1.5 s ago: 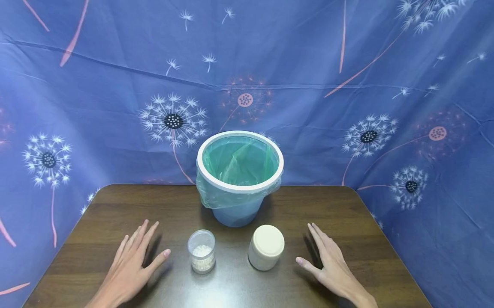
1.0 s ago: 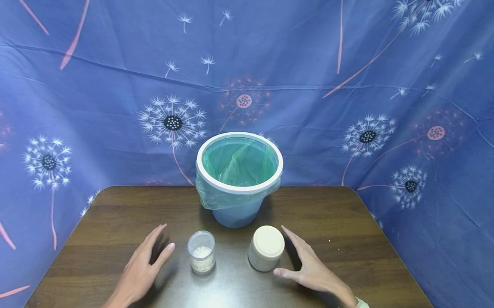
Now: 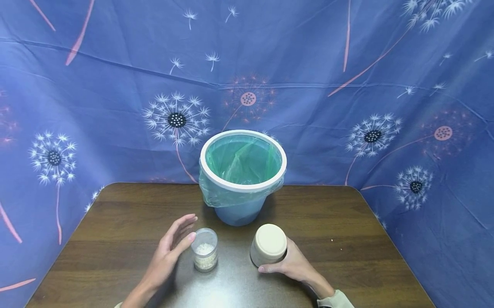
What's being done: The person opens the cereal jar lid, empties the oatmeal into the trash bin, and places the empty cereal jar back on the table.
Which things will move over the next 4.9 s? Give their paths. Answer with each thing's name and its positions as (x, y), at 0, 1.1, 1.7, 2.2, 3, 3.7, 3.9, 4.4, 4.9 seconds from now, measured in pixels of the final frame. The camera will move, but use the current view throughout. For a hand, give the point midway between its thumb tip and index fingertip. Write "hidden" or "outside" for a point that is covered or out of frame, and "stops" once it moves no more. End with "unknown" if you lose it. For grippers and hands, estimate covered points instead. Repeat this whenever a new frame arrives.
clear cereal jar with oatmeal: (266, 254) (266, 252) (270, 250) (274, 247) (280, 250) (282, 253) (283, 256) stops
left hand: (197, 226) (219, 235) (226, 239) (237, 238) (271, 237) (280, 240) (282, 241) (281, 245) (278, 247)

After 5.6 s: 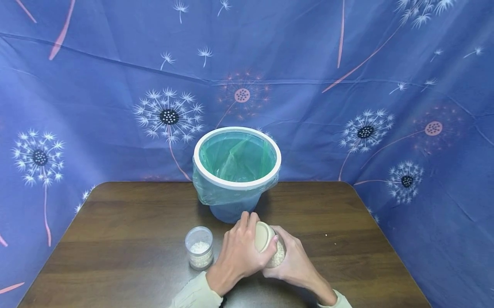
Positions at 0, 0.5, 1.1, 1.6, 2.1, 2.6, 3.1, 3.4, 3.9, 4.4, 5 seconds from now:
left hand: (272, 235) (270, 234) (271, 233) (280, 236) (276, 248) (276, 249) (276, 243) (273, 239) (270, 239) (271, 235) (280, 246)

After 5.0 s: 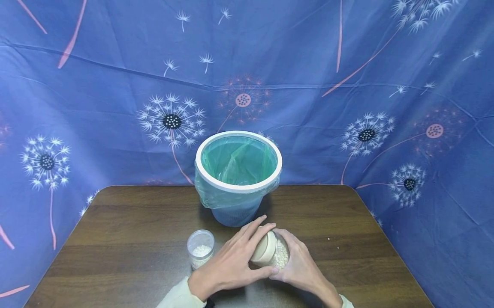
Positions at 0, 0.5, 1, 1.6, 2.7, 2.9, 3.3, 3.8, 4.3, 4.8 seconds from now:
left hand: (281, 248) (275, 251) (275, 250) (272, 247) (267, 235) (269, 233) (278, 250) (269, 256) (272, 251) (273, 247)

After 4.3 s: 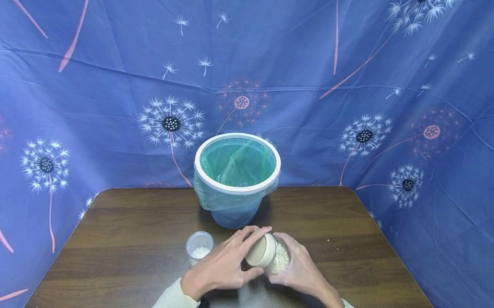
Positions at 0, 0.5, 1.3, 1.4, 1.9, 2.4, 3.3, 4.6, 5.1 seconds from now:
clear cereal jar with oatmeal: (278, 258) (279, 257) (278, 257) (278, 256) (281, 256) (284, 254) (295, 244) (301, 232) (302, 228)
cream round jar lid: (260, 250) (261, 248) (259, 246) (258, 245) (258, 246) (258, 246) (258, 254) (256, 260) (256, 260)
left hand: (271, 252) (273, 248) (269, 247) (268, 246) (268, 245) (268, 244) (267, 253) (266, 263) (266, 262)
right hand: (273, 258) (274, 257) (273, 257) (273, 257) (275, 258) (279, 257) (295, 247) (305, 237) (303, 232)

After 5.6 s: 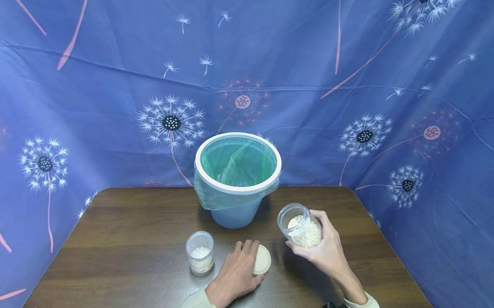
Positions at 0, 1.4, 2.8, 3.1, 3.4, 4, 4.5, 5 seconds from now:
clear cereal jar with oatmeal: (300, 227) (302, 219) (301, 208) (300, 200) (297, 192) (296, 177) (294, 169) (294, 166)
left hand: (264, 262) (272, 275) (191, 200) (194, 191) (193, 181) (204, 170) (208, 171) (208, 171)
right hand: (302, 230) (301, 221) (303, 212) (301, 203) (300, 195) (299, 179) (299, 172) (297, 168)

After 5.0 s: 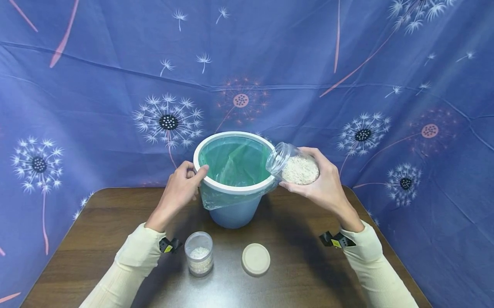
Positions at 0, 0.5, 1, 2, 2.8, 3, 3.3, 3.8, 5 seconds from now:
clear cereal jar with oatmeal: (293, 165) (292, 163) (290, 160) (283, 157) (279, 156) (279, 156) (277, 156) (275, 156) (274, 158)
right hand: (296, 167) (295, 165) (292, 161) (284, 158) (279, 158) (278, 159) stops

